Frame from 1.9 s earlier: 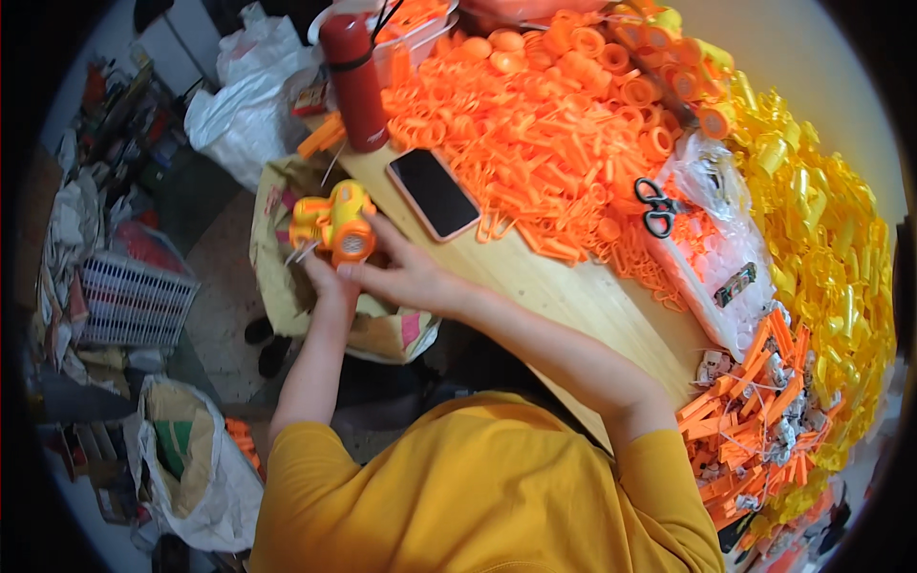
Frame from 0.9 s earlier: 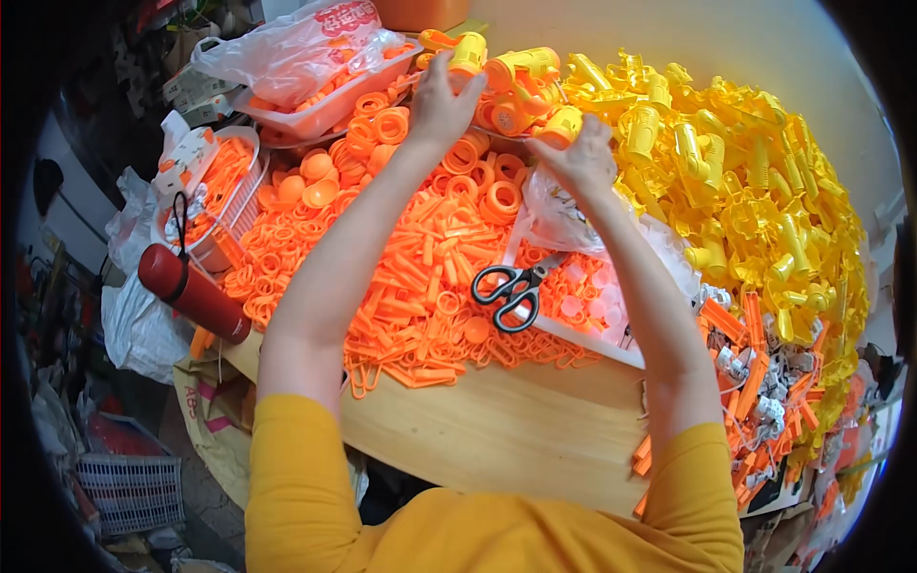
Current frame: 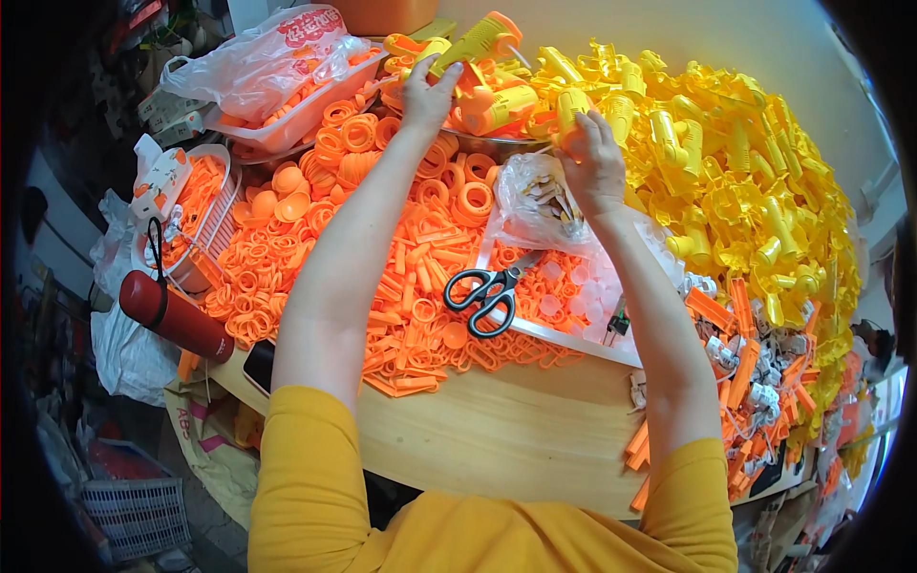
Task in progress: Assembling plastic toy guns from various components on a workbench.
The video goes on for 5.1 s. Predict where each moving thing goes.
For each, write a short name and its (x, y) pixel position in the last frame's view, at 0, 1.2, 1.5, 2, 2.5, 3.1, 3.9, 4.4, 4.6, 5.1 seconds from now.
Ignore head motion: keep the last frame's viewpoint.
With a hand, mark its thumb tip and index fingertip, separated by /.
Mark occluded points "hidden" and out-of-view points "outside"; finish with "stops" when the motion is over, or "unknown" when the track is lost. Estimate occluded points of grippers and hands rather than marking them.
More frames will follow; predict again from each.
yellow and orange toy gun: (477, 43) (463, 125) (443, 153) (472, 456) (509, 429) (473, 432) (477, 424) stops
yellow and orange toy gun: (575, 115) (629, 430) (590, 432) (581, 410) (580, 416) (575, 413) (564, 430) stops
yellow and orange toy gun: (430, 57) (420, 150) (388, 199) (377, 186) stops
left hand: (462, 63)/(442, 56) (431, 136)/(420, 118) (385, 170)/(388, 148) (464, 438)/(493, 405) (492, 490)/(534, 485) (440, 452)/(444, 412) (428, 332)/(432, 324) (402, 284)/(407, 274) (440, 340)/(448, 329) (542, 372)/(570, 364)
right hand: (560, 147)/(581, 115) (640, 409)/(677, 347) (571, 426)/(580, 363) (545, 412)/(545, 362) (583, 428)/(593, 382) (576, 428)/(587, 383) (578, 302)/(579, 282) (552, 199)/(559, 195) stops

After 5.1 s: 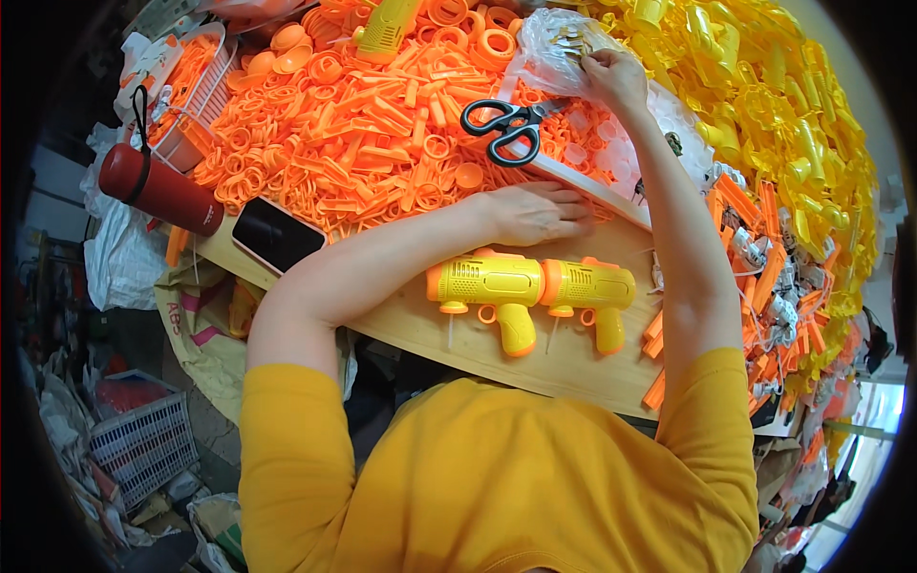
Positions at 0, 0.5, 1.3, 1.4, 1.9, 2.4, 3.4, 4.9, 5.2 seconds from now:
small Bubble label: hidden hidden hidden hidden (600, 70) (558, 236) (540, 285) (524, 295) (528, 304)
orange oval frame: hidden hidden hidden hidden (389, 111) (401, 134) (509, 285) (526, 295) (528, 304)
left hand: (562, 232)/(593, 228) (533, 205)/(541, 203) (408, 114)/(414, 104) (407, 114)/(413, 103) (398, 115)/(397, 103) (406, 129)/(407, 121) (480, 276)/(490, 259) (491, 289)/(499, 274) (497, 295)/(506, 280)
right hand: (585, 60)/(590, 59) (590, 61)/(597, 60) (602, 52)/(608, 51) (601, 55)/(604, 52) (611, 62)/(609, 65) (571, 218)/(567, 206) (559, 281)/(555, 269) (550, 297)/(543, 276) (558, 293)/(557, 282)

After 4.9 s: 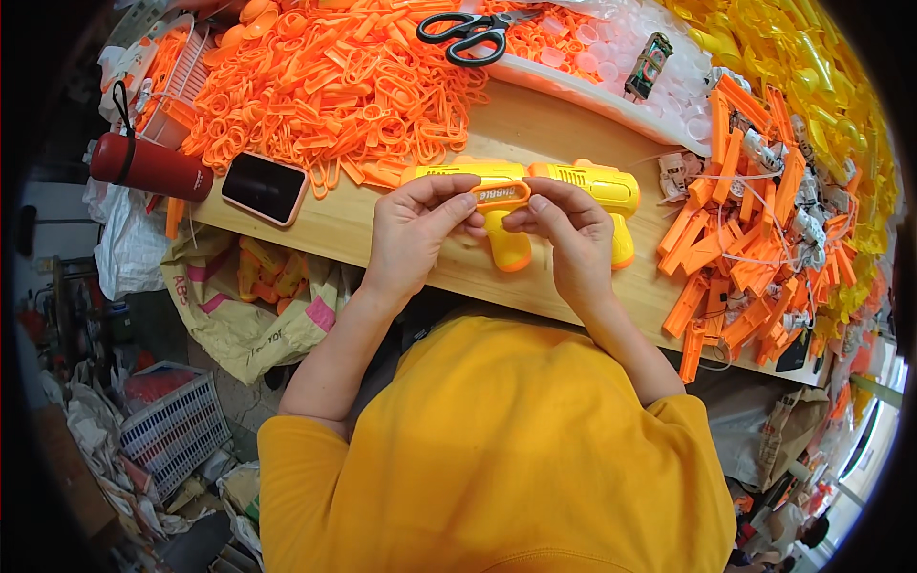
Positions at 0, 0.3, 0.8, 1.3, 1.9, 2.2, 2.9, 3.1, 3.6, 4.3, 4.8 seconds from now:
small Bubble label: (499, 193) (503, 202) (488, 189) (499, 188) (491, 189) (484, 190) (453, 199) stops
orange oval frame: (500, 193) (503, 202) (488, 189) (499, 188) (491, 189) (484, 190) (453, 199) stops
small Bubble label: hidden hidden hidden hidden hidden hidden hidden hidden hidden outside (550, 136)
orange oval frame: hidden hidden hidden hidden hidden hidden hidden (443, 126) (400, 83) (365, 66) (503, 119)
left hand: (467, 197)/(477, 182) (474, 202)/(483, 187) (492, 207)/(501, 192) (486, 195)/(485, 182) (474, 195)/(479, 180) (465, 193)/(475, 169) (424, 145)/(427, 132) (426, 134)/(425, 124) (388, 92)/(389, 87) (366, 70)/(366, 59) (461, 118)/(472, 103)
right hand: (535, 200)/(526, 180) (543, 195)/(542, 184) (510, 230)/(534, 215) (533, 184)/(528, 171) (515, 186)/(524, 177) (512, 188)/(521, 179) (483, 198)/(498, 178) (516, 162)/(530, 137) outside outside (574, 147)/(573, 131)

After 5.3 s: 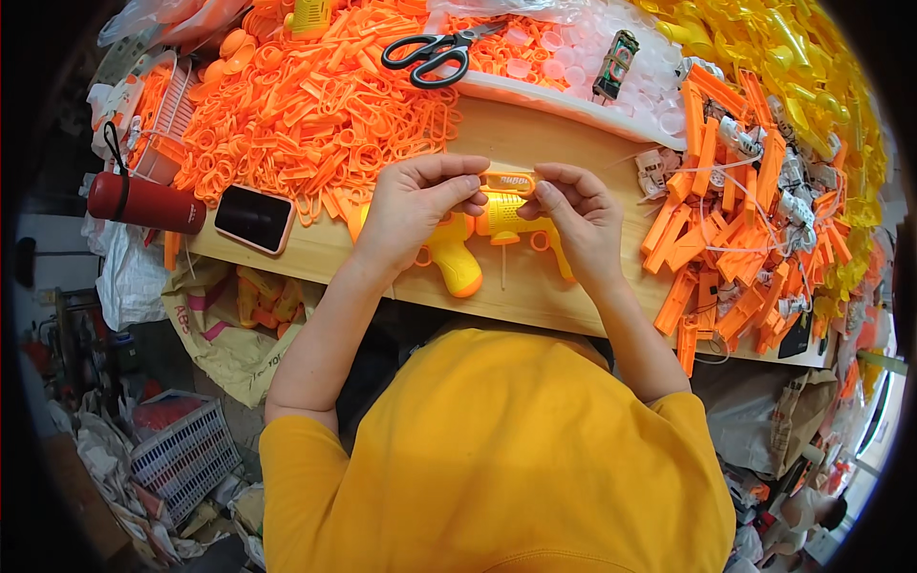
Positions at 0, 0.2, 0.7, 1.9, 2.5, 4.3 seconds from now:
yellow and orange toy gun: (519, 216) (519, 216) (519, 216) (519, 216) (519, 216) (552, 206)
small Bubble label: (512, 182) (513, 183) (513, 183) (565, 204) (554, 203) (555, 203)
orange oval frame: (504, 182) (509, 183) (513, 183) (565, 204) (554, 203) (555, 203)
left hand: (472, 179)/(481, 164) (476, 179)/(485, 164) (485, 178)/(493, 166) (554, 211)/(563, 198) (538, 202)/(550, 183) (538, 230)/(582, 183)
right hand: (542, 186)/(536, 171) (542, 187)/(534, 171) (546, 191)/(537, 170) (582, 199)/(577, 181) (571, 199)/(574, 188) (584, 193)/(591, 179)

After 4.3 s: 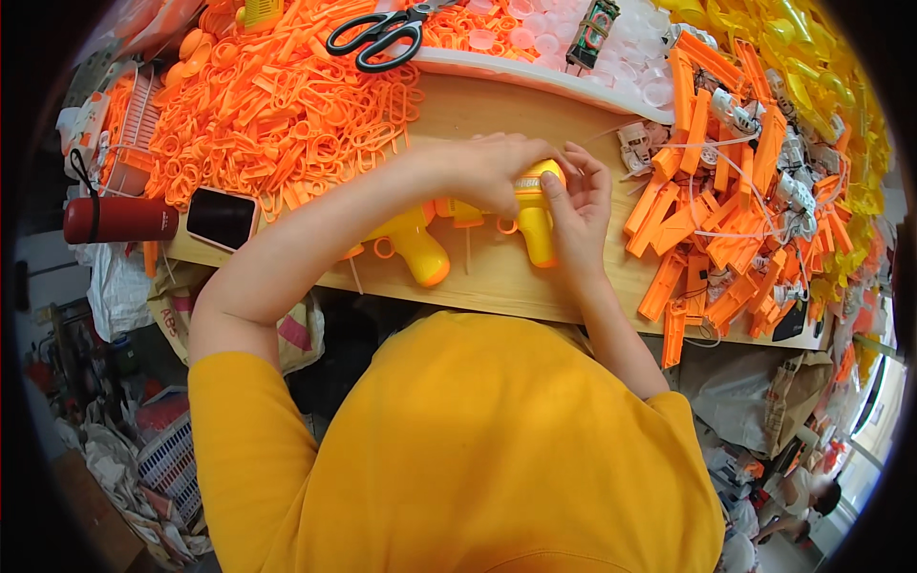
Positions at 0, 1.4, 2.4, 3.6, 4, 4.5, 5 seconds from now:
yellow and orange toy gun: (398, 226) (364, 222) (407, 219) (420, 230) stops
yellow and orange toy gun: (516, 193) (501, 203) (512, 198) (529, 208) stops
left hand: (510, 214)/(558, 161) (393, 247)/(438, 218) (380, 247)/(378, 205) (312, 144)/(305, 131) (289, 120)/(282, 116) (403, 14)/(389, 1) (316, 65)/(307, 59)
right hand: (558, 172)/(567, 157) (529, 223)/(534, 173) (538, 222)/(537, 171) (526, 175)/(524, 150) (520, 34)/(522, 23) outside outside

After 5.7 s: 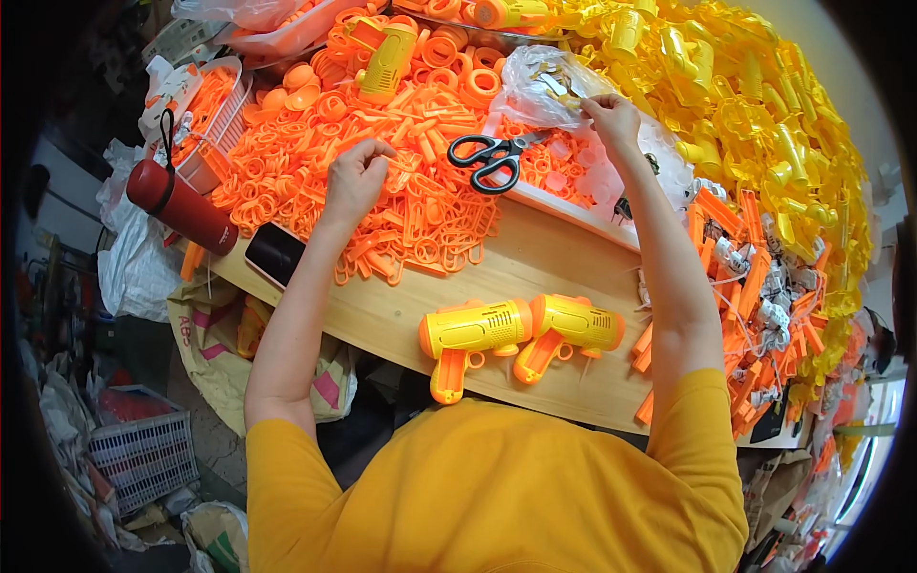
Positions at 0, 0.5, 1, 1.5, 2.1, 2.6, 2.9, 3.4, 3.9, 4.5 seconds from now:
small Bubble label: (572, 102) (569, 98) (554, 140) (519, 276) (520, 295) (520, 305) (509, 311) (471, 332) (472, 329) (462, 328)
orange oval frame: hidden hidden (432, 186) (514, 276) (520, 295) (520, 305) (509, 311) (471, 332) (472, 329) (462, 328)
left hand: (380, 161)/(385, 155) (375, 162)/(377, 151) (423, 191)/(424, 173) (488, 271)/(499, 256) (492, 289)/(500, 276) (492, 300)/(502, 288) (487, 322)/(498, 299) (455, 344)/(463, 327) (449, 339)/(455, 319) (449, 331)/(449, 303)
right hand: (582, 100)/(587, 104) (581, 95)/(588, 97) (578, 143)/(574, 139) (548, 281)/(538, 260) (547, 301)/(535, 280) (553, 305)/(550, 289) (537, 307)/(539, 291) (507, 320)/(502, 307) (483, 325)/(492, 321) (484, 324)/(492, 321)

